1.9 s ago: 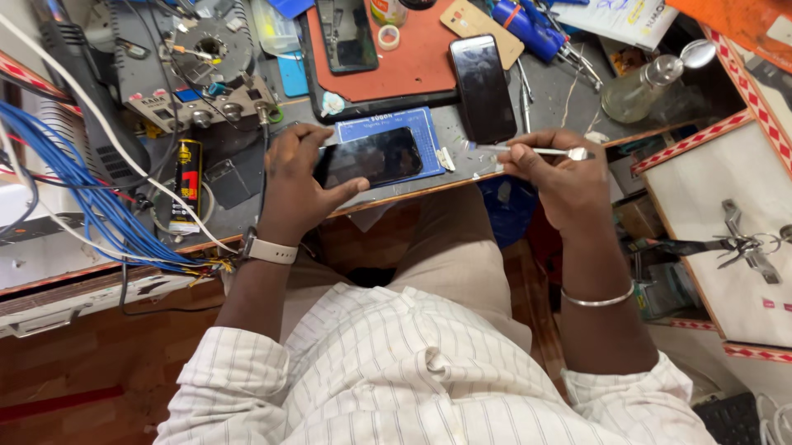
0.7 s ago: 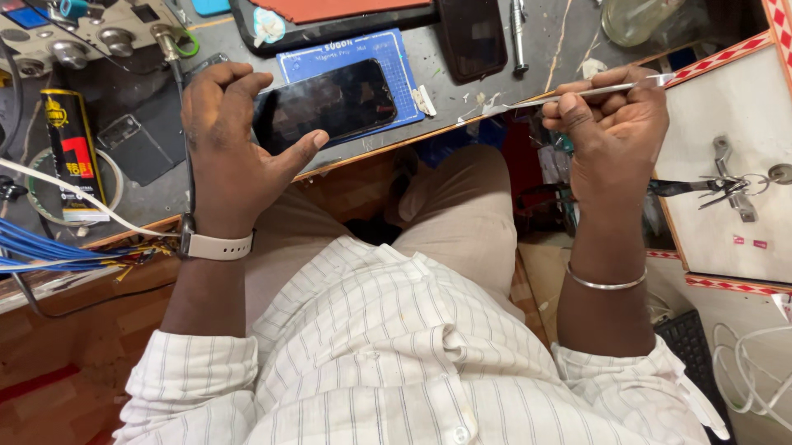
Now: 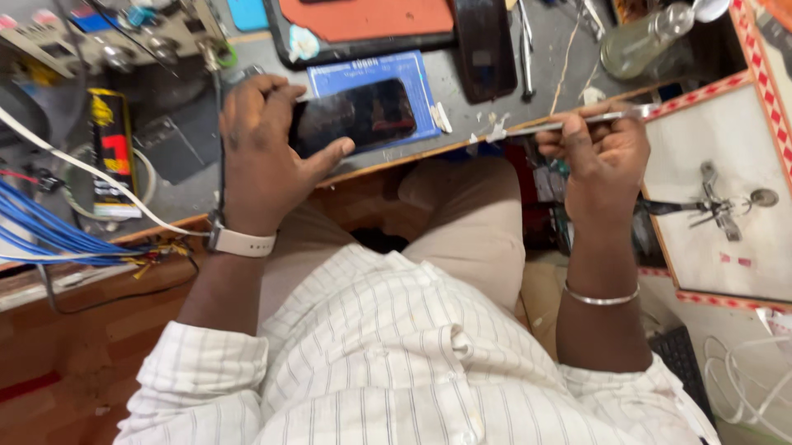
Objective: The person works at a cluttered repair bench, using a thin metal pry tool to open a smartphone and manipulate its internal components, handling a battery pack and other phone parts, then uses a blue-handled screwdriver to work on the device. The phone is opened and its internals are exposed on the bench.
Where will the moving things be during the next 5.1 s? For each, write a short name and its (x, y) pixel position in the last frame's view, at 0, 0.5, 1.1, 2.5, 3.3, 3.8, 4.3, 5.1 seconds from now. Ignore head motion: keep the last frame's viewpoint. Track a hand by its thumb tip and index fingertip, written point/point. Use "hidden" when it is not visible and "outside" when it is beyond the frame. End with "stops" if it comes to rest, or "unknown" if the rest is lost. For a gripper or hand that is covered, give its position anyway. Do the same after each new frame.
thin metal pry tool: (574, 122) (563, 121) (468, 102) (473, 64) (454, 77) (471, 9) outside (325, 5)
black smartphone display assembly with white backlight layers: (354, 117) (351, 118) (353, 112) (342, 119) (344, 129) (330, 106) (288, 88) (264, 73)
left hand: (352, 144)/(300, 91) (351, 144)/(297, 96) (348, 154)/(307, 91) (335, 155)/(288, 80) (329, 177)/(284, 107) (329, 156)/(282, 81) (344, 117)/(248, 26) (327, 58)/(226, 14)
right hand: (573, 114)/(583, 111) (558, 119)/(562, 119) (464, 99)/(470, 97) (425, 69)/(434, 67) (413, 85)/(421, 83) (409, 35)/(414, 24) (315, 12)/(327, 3) (254, 41)/(248, 19)

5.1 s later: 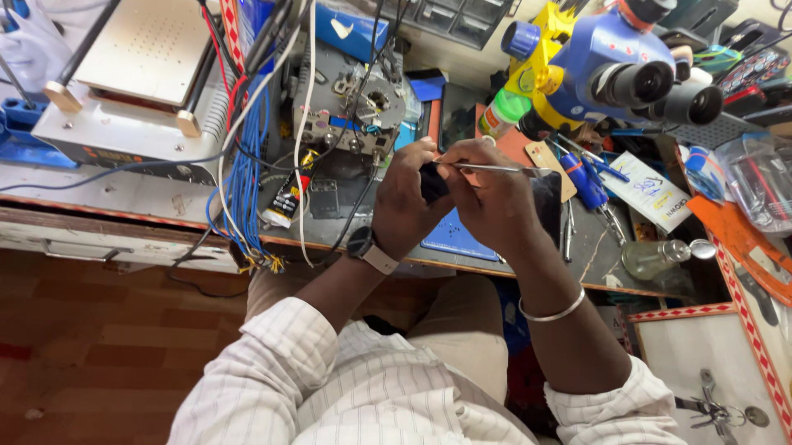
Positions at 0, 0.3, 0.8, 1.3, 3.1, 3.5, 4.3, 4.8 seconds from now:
thin metal pry tool: (489, 168) (501, 190) (485, 238) (511, 209) hidden (502, 164) hidden hidden
black smartphone display assembly with white backlight layers: (428, 185) (428, 186) (429, 186) (433, 187) hidden (443, 193) (419, 191) (430, 192)
left hand: (463, 192)/(430, 153) (458, 199)/(426, 162) (457, 194)/(424, 162) (461, 201)/(423, 168) (417, 175)/(402, 143) (457, 211)/(440, 187) (465, 201)/(446, 173) unknown
right hand: (443, 169)/(448, 160) (462, 178)/(469, 169) (465, 208)/(469, 203) (472, 191)/(479, 187) unknown

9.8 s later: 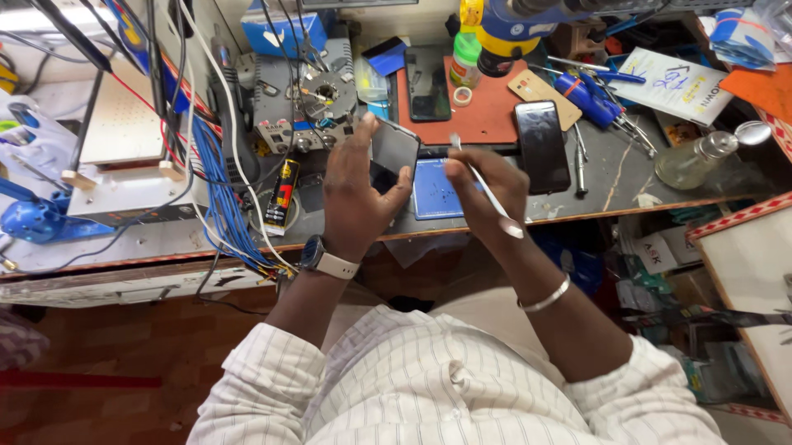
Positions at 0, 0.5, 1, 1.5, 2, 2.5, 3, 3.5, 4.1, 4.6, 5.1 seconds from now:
thin metal pry tool: (484, 187) (475, 141) (491, 138) (478, 142) (483, 147) (475, 161) (478, 166) (475, 178) (477, 180) (471, 183) (457, 177)
black smartphone display assembly with white backlight layers: (386, 158) (392, 170) (385, 178) (387, 180) (392, 180) (393, 179) (403, 171) (416, 168) (426, 183) (418, 186) (425, 186)
left hand: (405, 171)/(370, 115) (384, 203)/(332, 149) (349, 247)/(300, 197) (346, 238)/(303, 184) (386, 227)/(358, 178) (386, 214)/(360, 167) (393, 212)/(367, 172) (397, 211)/(379, 176) (402, 228)/(387, 179) (401, 234)/(387, 181) (394, 233)/(377, 176)
right hand: (447, 167)/(454, 156) (446, 116)/(435, 133) (461, 110)/(446, 126) (439, 137)/(441, 128) (445, 150)/(447, 131) (433, 171)/(437, 144) (440, 180)/(439, 145) (434, 189)/(429, 143) (437, 206)/(432, 159) (433, 211)/(436, 144) (432, 213)/(427, 155)

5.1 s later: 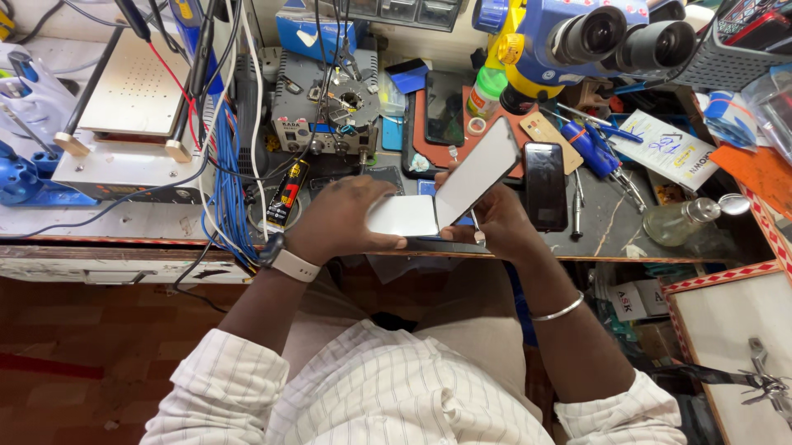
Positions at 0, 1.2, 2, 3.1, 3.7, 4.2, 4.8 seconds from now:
thin metal pry tool: (470, 204) (453, 211) (450, 221) (449, 180) (436, 173) (425, 191) (497, 232)
black smartphone display assembly with white backlight layers: (438, 208) (395, 189) (418, 222) (416, 193) (407, 193) (393, 193) (391, 201)
left hand: (401, 249)/(391, 190) (378, 176)/(372, 169) (388, 185)/(418, 215) (432, 226)/(410, 164) (425, 224)/(402, 167) (421, 223)/(386, 164) (423, 219)/(372, 180)
right hand: (442, 235)/(443, 178) (435, 228)/(407, 217) (437, 284)/(420, 192) (440, 225)/(426, 149) (426, 218)/(413, 148) (419, 220)/(397, 155) (465, 210)/(469, 192)

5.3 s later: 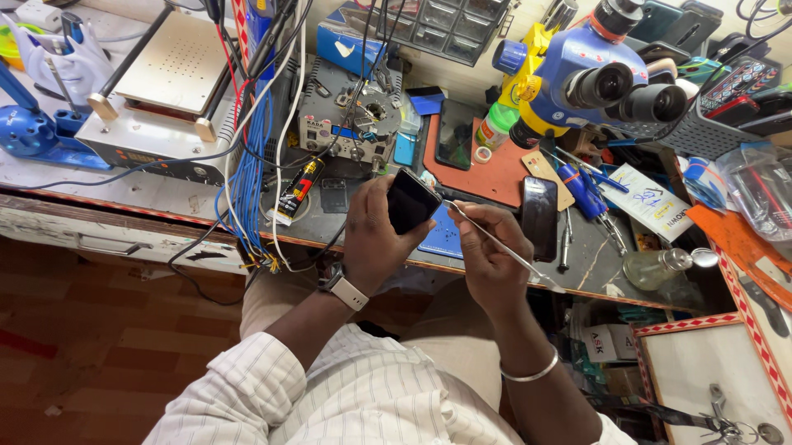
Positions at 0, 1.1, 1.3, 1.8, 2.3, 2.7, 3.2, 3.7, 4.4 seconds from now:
thin metal pry tool: (491, 237) (488, 258) (489, 250) (499, 243) (492, 243) (492, 242) (486, 243) (472, 251) (470, 245)
black smartphone display assembly with white backlight layers: (407, 204) (420, 204) (421, 203) (434, 204) stops
left hand: (434, 224)/(393, 178) (446, 216)/(407, 174) (449, 217)/(410, 172) (445, 219)/(433, 177) (443, 224)/(435, 182) (444, 220)/(437, 183) (441, 221)/(438, 183) (447, 216)/(442, 184) (449, 211)/(439, 186)
right hand: (464, 224)/(466, 211) (460, 224)/(461, 214) (462, 222)/(464, 211) (471, 213)/(472, 201) (467, 214)/(467, 201) (468, 213)/(469, 201) (463, 215)/(465, 202) (460, 218)/(461, 203) (455, 210)/(461, 197)

